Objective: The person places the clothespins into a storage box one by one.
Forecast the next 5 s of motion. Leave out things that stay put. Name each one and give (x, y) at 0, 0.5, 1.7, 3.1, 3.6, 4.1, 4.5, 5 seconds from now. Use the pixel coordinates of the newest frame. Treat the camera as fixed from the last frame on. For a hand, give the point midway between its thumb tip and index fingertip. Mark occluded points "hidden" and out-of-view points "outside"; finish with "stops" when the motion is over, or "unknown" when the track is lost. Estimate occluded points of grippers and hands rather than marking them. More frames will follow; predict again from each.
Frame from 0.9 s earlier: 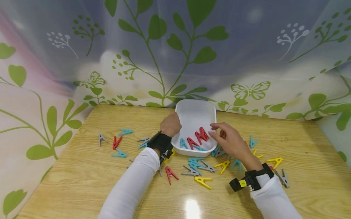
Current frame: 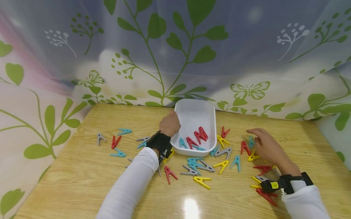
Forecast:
blue clothespin: (251, 142) (251, 142) (247, 136) (189, 142) stops
right hand: (246, 133) (250, 137) (245, 136) (221, 129) (225, 129) (223, 131) (226, 134) (229, 132)

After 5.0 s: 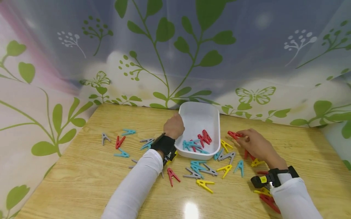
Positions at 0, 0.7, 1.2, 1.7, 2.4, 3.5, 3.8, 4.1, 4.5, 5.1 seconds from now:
red clothespin: (234, 135) (202, 130) (190, 133) stops
yellow clothespin: (226, 145) (226, 145) (226, 145) (226, 145) (226, 145) (213, 128) (200, 133) (194, 140) stops
right hand: (233, 136) (206, 129) (214, 128) (225, 136) (224, 146) (214, 131) (204, 132) (205, 133) (221, 132) (244, 149)

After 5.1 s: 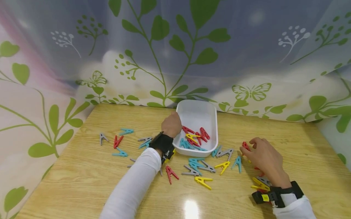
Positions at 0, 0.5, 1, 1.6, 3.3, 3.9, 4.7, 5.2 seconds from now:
red clothespin: (246, 147) (246, 148) (246, 140) (211, 124) (204, 130) stops
gray clothespin: (283, 180) (283, 180) (283, 180) (283, 180) (283, 180) (283, 177) (242, 137) (205, 137)
right hand: (241, 146) (243, 151) (241, 143) (211, 128) (267, 151) (275, 168) (235, 135) (201, 132)

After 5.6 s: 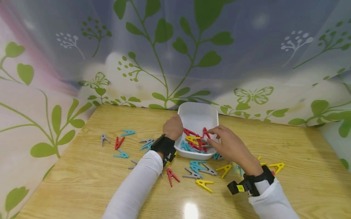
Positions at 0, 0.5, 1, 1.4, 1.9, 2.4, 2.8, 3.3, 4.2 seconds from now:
yellow clothespin: (278, 167) (278, 167) (278, 167) (275, 168) (276, 169) (269, 155) (233, 135) (208, 138) (202, 135)
right hand: (206, 136) (233, 138) (264, 155) (266, 168) (265, 168) (255, 152) (224, 136) (203, 134) (251, 150)

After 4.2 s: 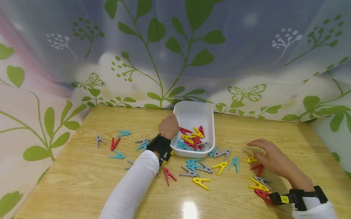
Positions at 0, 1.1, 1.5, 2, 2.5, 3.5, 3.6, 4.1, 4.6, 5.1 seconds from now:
yellow clothespin: (252, 159) (252, 158) (249, 150) (208, 128) (199, 131) stops
red clothespin: (258, 169) (258, 169) (258, 169) (258, 169) (257, 169) (257, 170) (256, 169) (256, 170) (237, 145) (202, 133)
right hand: (246, 147) (250, 156) (249, 150) (212, 130) (205, 129) (249, 168) (248, 169) (244, 169) (228, 145) (195, 134)

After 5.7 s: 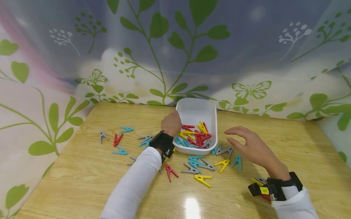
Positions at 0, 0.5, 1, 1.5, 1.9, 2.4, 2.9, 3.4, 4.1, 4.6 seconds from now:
gray clothespin: (262, 181) (262, 181) (262, 181) (264, 181) (264, 177) (224, 133) (197, 138) stops
right hand: (223, 136) (252, 157) (261, 177) (262, 179) (262, 175) (225, 136) (207, 128) (239, 153) (245, 181) (245, 174)

